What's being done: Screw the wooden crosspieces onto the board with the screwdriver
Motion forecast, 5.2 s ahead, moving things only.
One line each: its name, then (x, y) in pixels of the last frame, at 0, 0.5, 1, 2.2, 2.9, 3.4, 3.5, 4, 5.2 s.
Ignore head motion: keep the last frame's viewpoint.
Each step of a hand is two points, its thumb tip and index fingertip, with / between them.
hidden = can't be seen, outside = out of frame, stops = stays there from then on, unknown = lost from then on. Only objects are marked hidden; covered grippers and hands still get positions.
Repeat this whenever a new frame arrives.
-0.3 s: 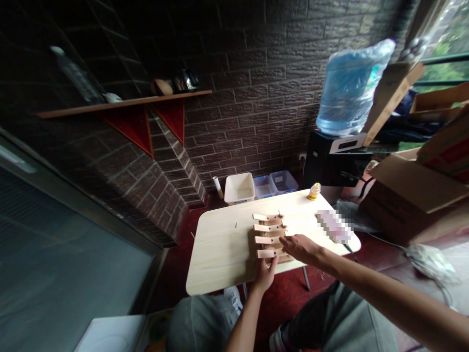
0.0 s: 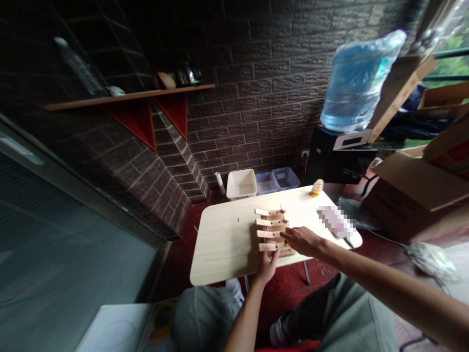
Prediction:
yellow and black screwdriver: hidden hidden (304, 233) (309, 238) (306, 247) (312, 251) (313, 251) (309, 230) (296, 234)
small dark screw: (238, 220) (238, 220) (238, 220) hidden (250, 216) hidden hidden hidden (284, 237)
left hand: (278, 252)/(274, 244) (278, 251)/(274, 244) (277, 249)/(273, 240) (240, 217)/(239, 218) (251, 220)/(251, 220) (283, 243)/(283, 243) (282, 244)/(283, 243) (279, 241)/(281, 241) (277, 242)/(281, 243)
right hand: (288, 242)/(284, 239) (288, 238)/(287, 235) (311, 233)/(308, 232) (313, 241)/(308, 239) (312, 252)/(306, 249) (319, 254)/(312, 253) (319, 254)/(312, 253) (311, 232)/(309, 231) (294, 237)/(292, 236)

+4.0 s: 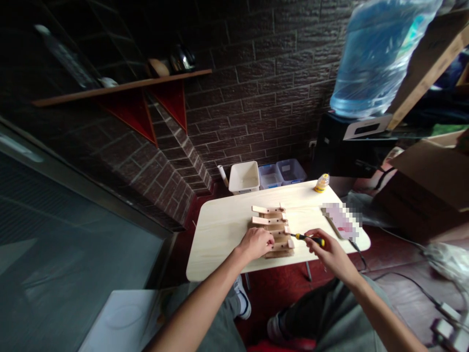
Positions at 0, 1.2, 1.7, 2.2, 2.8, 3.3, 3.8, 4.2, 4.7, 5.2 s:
yellow and black screwdriver: (306, 238) (290, 241) (285, 243) (284, 241) (277, 241) (288, 237) (290, 253) (274, 249) stops
left hand: (272, 246)/(275, 246) (271, 247)/(275, 247) (270, 247)/(273, 246) (270, 246)/(272, 246) (268, 246)/(271, 247) (270, 247)/(273, 248) (271, 247)/(273, 249) (267, 247)/(273, 248) (267, 248)/(271, 249) (256, 259)/(252, 252)
right hand: (307, 241)/(306, 238) (288, 245)/(287, 242) (284, 248)/(281, 245) (283, 246)/(280, 242) (277, 247)/(275, 244) (284, 243)/(282, 240) (285, 259)/(284, 254) (271, 251)/(268, 249) stops

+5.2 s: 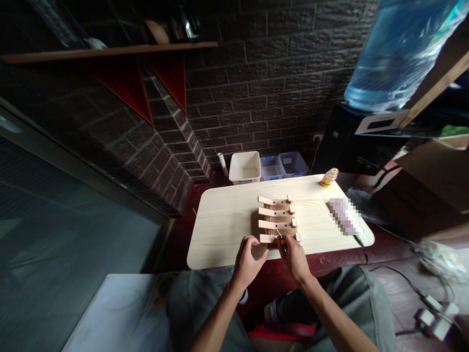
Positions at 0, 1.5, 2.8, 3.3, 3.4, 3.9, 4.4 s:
yellow and black screwdriver: (282, 241) (284, 245) (283, 247) (290, 246) (288, 246) (283, 246) (281, 245)
left hand: (265, 251)/(261, 243) (278, 245)/(276, 236) (276, 247)/(271, 238) (275, 242)/(274, 235) stops

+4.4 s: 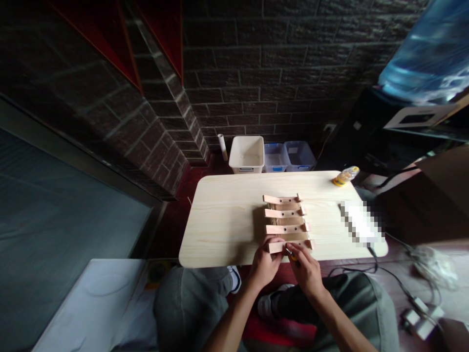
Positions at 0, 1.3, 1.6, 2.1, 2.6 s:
yellow and black screwdriver: (292, 255) (294, 257) (303, 261) (302, 258) (296, 257)
right hand: (292, 257)/(287, 246) (294, 258)/(289, 246) (301, 262)/(297, 252) (300, 259)/(297, 250) (295, 258)/(289, 247)

